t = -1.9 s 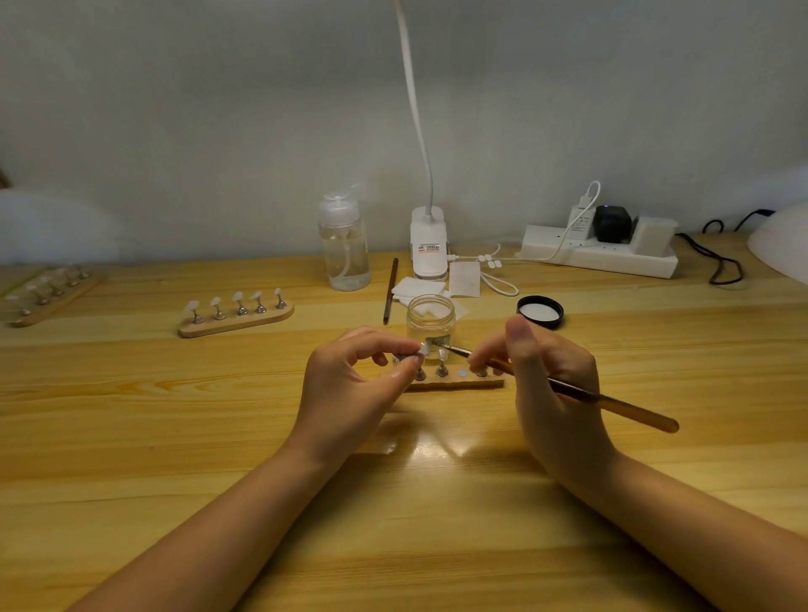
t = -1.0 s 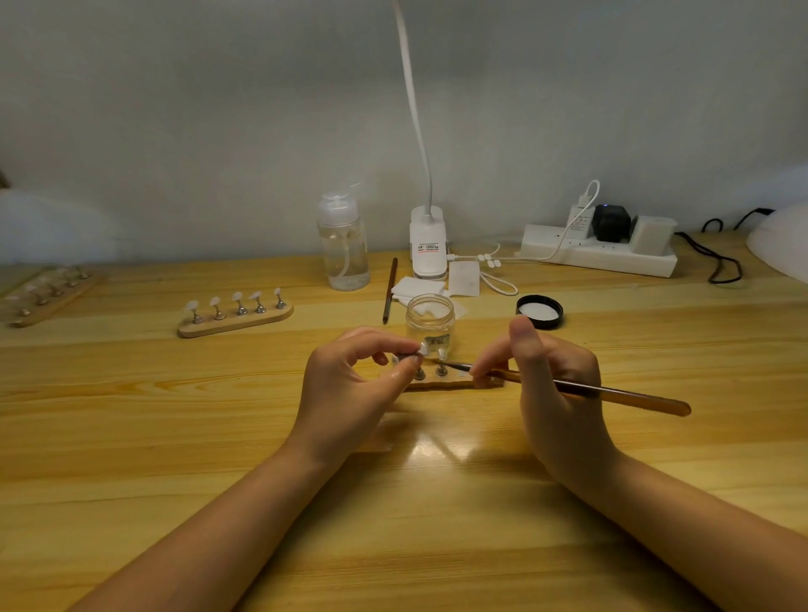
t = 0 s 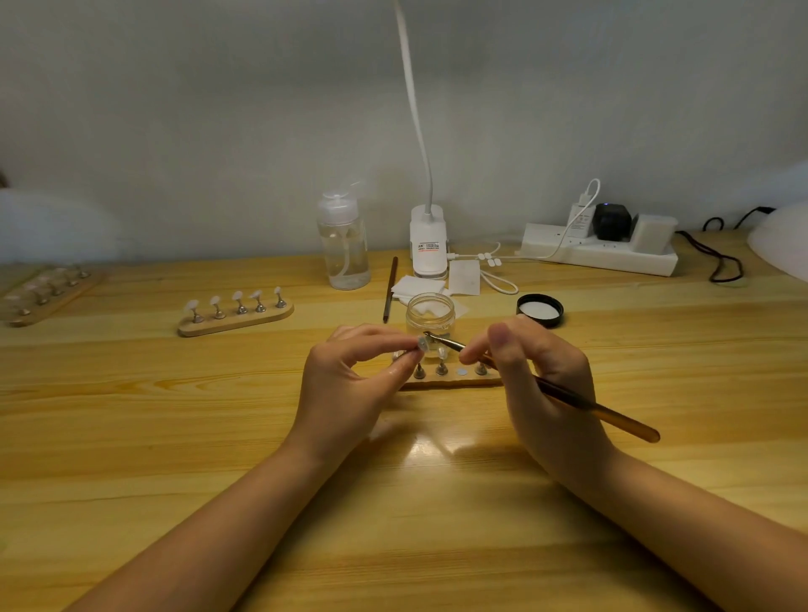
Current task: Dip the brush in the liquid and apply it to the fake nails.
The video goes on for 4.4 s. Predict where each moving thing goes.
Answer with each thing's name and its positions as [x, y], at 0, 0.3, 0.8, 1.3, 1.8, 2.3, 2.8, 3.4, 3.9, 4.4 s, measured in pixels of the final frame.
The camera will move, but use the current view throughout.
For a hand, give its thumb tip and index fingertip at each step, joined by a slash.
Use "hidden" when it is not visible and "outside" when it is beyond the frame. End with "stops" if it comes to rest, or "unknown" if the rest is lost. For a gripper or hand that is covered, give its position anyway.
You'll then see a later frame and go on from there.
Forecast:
copper-handled nail brush: [542, 385] [556, 390] [563, 387] [560, 387] [565, 386] [554, 382] [555, 384] [542, 376] [543, 375] [558, 376]
right hand: [503, 323]/[466, 356] [514, 327]/[472, 374] [504, 322]/[475, 372] [516, 319]/[472, 367] [525, 317]/[478, 364] [516, 316]/[471, 358] [515, 316]/[472, 356] [503, 317]/[464, 350] [506, 315]/[463, 345] [520, 316]/[476, 353]

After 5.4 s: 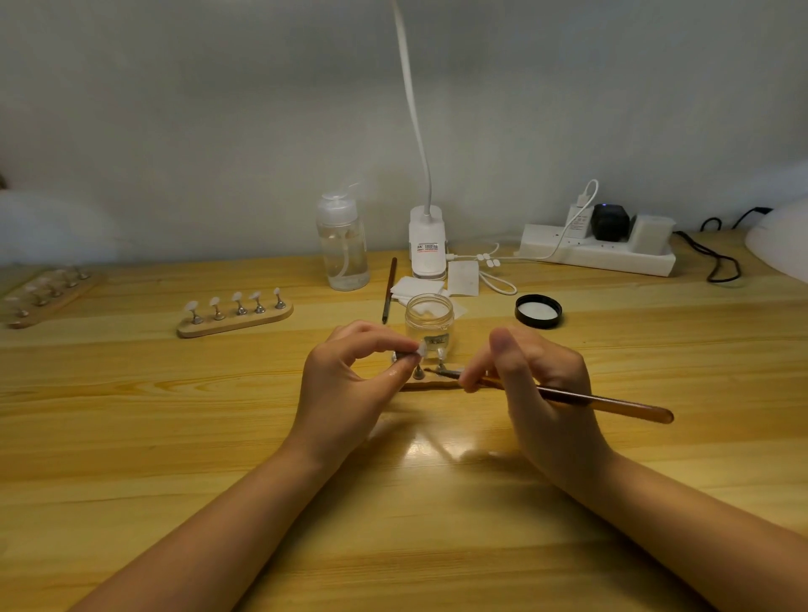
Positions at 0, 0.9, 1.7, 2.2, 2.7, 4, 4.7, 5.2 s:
copper-handled nail brush: [548, 392] [542, 390] [531, 389] [537, 388] [538, 386] [548, 388] [534, 386] [532, 388]
right hand: [503, 326]/[464, 373] [496, 327]/[460, 373] [490, 327]/[458, 357] [488, 324]/[459, 361] [500, 325]/[463, 359] [505, 318]/[471, 352] [496, 324]/[456, 353] [484, 321]/[451, 352]

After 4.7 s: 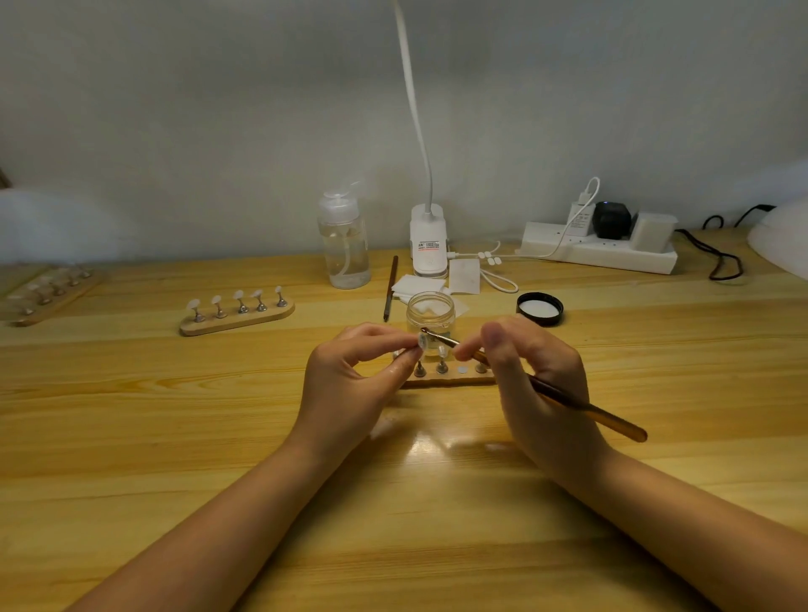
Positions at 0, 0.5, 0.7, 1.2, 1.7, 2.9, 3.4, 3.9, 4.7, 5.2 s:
copper-handled nail brush: [535, 384] [533, 385] [551, 386] [550, 387] [528, 371] [521, 357] [532, 351] [532, 361] [509, 379] [518, 375]
fake nail on metal peg: [422, 342] [421, 344] [422, 344] [422, 345] [427, 346] [462, 356] stops
fake nail on metal peg: [482, 366] [482, 366] [482, 366] [482, 366] [482, 366] [482, 366] [482, 366] [486, 354] [450, 349] [427, 345]
left hand: [421, 353]/[427, 329] [419, 354]/[425, 330] [421, 351]/[428, 329] [421, 351]/[428, 328] [434, 360]/[435, 332] [430, 375]/[418, 326] [426, 375]/[418, 327] [425, 374]/[418, 327] [457, 377]/[445, 355] [439, 359]/[435, 341]
right hand: [498, 321]/[458, 350] [486, 318]/[452, 349] [514, 320]/[472, 368] [500, 320]/[464, 367] [455, 338]/[455, 329] [453, 355]/[461, 329] [464, 359]/[476, 321] [472, 356]/[482, 335] [438, 360]/[454, 336] [452, 341]/[451, 328]

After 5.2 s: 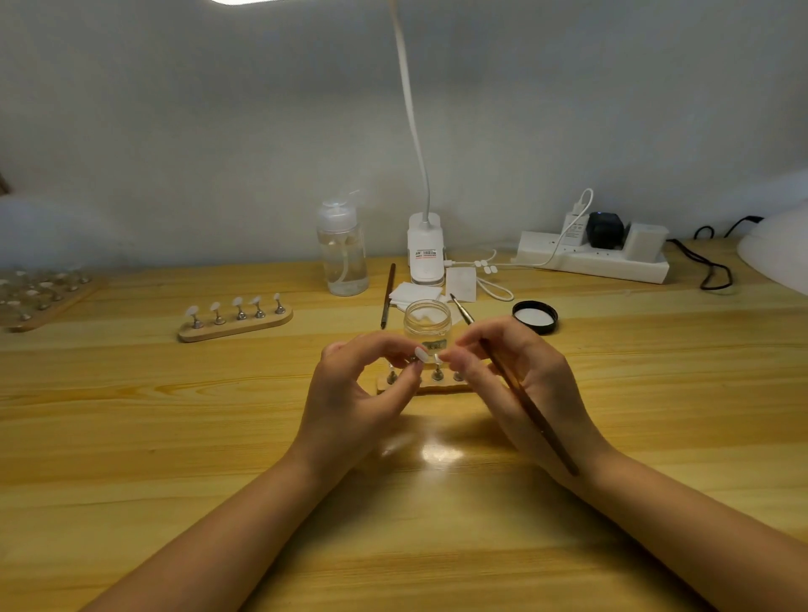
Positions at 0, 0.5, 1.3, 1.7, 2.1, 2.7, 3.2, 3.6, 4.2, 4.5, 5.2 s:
copper-handled nail brush: [513, 384] [536, 267] [487, 256] [517, 257] [536, 302] [521, 368] [524, 362] [529, 364] [521, 367] [537, 365] [542, 362]
fake nail on metal peg: [423, 356] [400, 336] [401, 338] [402, 339] [404, 341] [409, 346] [411, 346] [411, 345] [410, 347] stops
left hand: [435, 367]/[431, 349] [410, 346]/[416, 336] [407, 349]/[413, 327] [407, 351]/[415, 329] [406, 352]/[415, 331] [408, 354]/[417, 330] [408, 354]/[419, 334] [407, 356]/[416, 333] [409, 355]/[416, 331] [408, 358]/[414, 334] [412, 355]/[420, 339]
right hand: [447, 349]/[447, 337] [478, 252]/[462, 269] [436, 248]/[460, 268] [472, 241]/[490, 265] [479, 280]/[470, 281] [476, 323]/[445, 335] [485, 322]/[452, 331] [493, 318]/[453, 337] [486, 322]/[449, 338] [500, 315]/[457, 345] [513, 313]/[469, 339]

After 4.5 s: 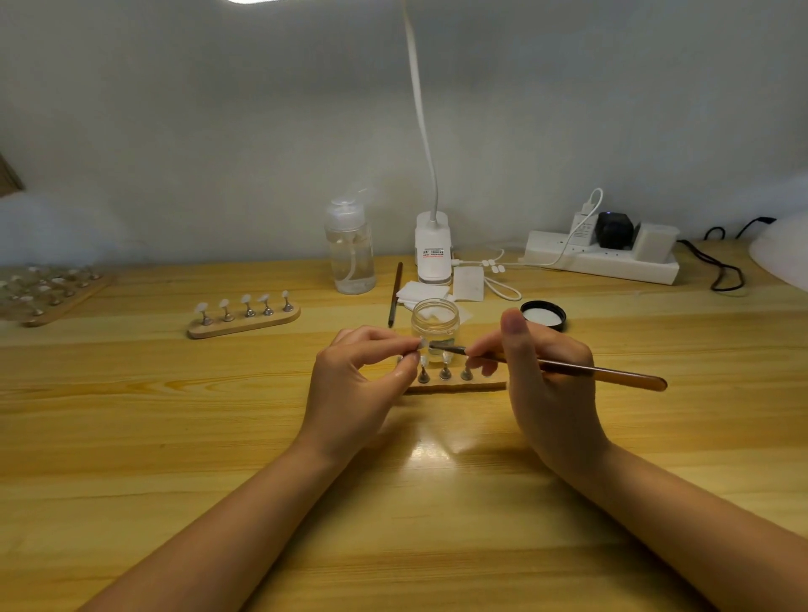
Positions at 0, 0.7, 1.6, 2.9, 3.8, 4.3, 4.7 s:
copper-handled nail brush: [548, 365] [553, 362] [533, 373] [536, 361] [547, 354] [553, 356] [552, 361]
right hand: [511, 314]/[467, 344] [524, 312]/[479, 338] [498, 325]/[458, 351] [504, 323]/[464, 338] [519, 305]/[476, 341] [514, 304]/[476, 341] [518, 310]/[475, 339]

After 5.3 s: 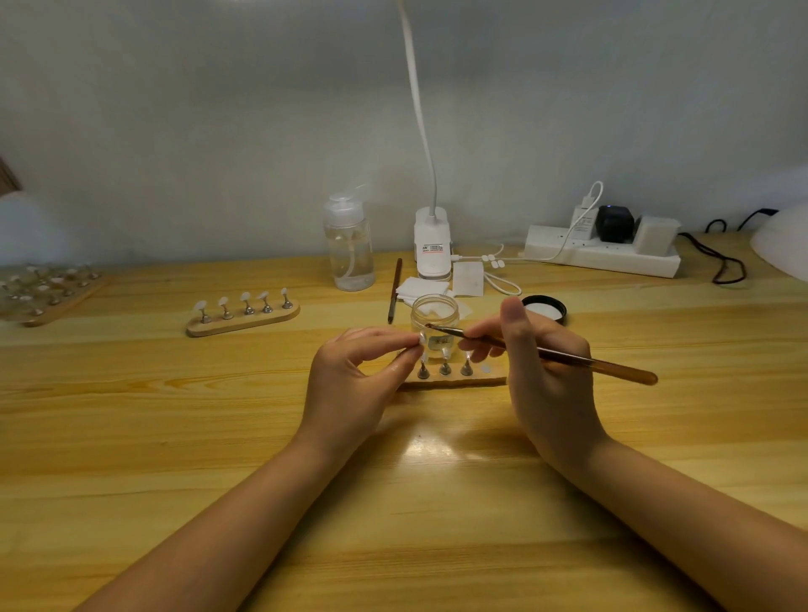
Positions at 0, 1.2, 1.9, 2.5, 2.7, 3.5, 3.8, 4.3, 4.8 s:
copper-handled nail brush: [542, 352] [516, 350] [561, 323] [549, 337] [569, 341] [492, 384] [520, 387] [524, 367] [523, 378]
fake nail on metal peg: [422, 341] [429, 345] [486, 329] [488, 360] stops
left hand: [423, 351]/[427, 323] [435, 356]/[436, 324] [434, 375]/[415, 309] [407, 373]/[409, 360] [407, 371]/[413, 362] [405, 374]/[413, 365] [404, 374]/[409, 367] [406, 373]/[409, 361] [409, 374]/[406, 334]
right hand: [508, 304]/[467, 329] [428, 352]/[445, 319] [479, 321]/[492, 294] [487, 346]/[488, 323] [538, 301]/[486, 311] [443, 346]/[421, 360] [461, 339]/[433, 370] [521, 353]/[493, 330] [500, 355]/[471, 329]

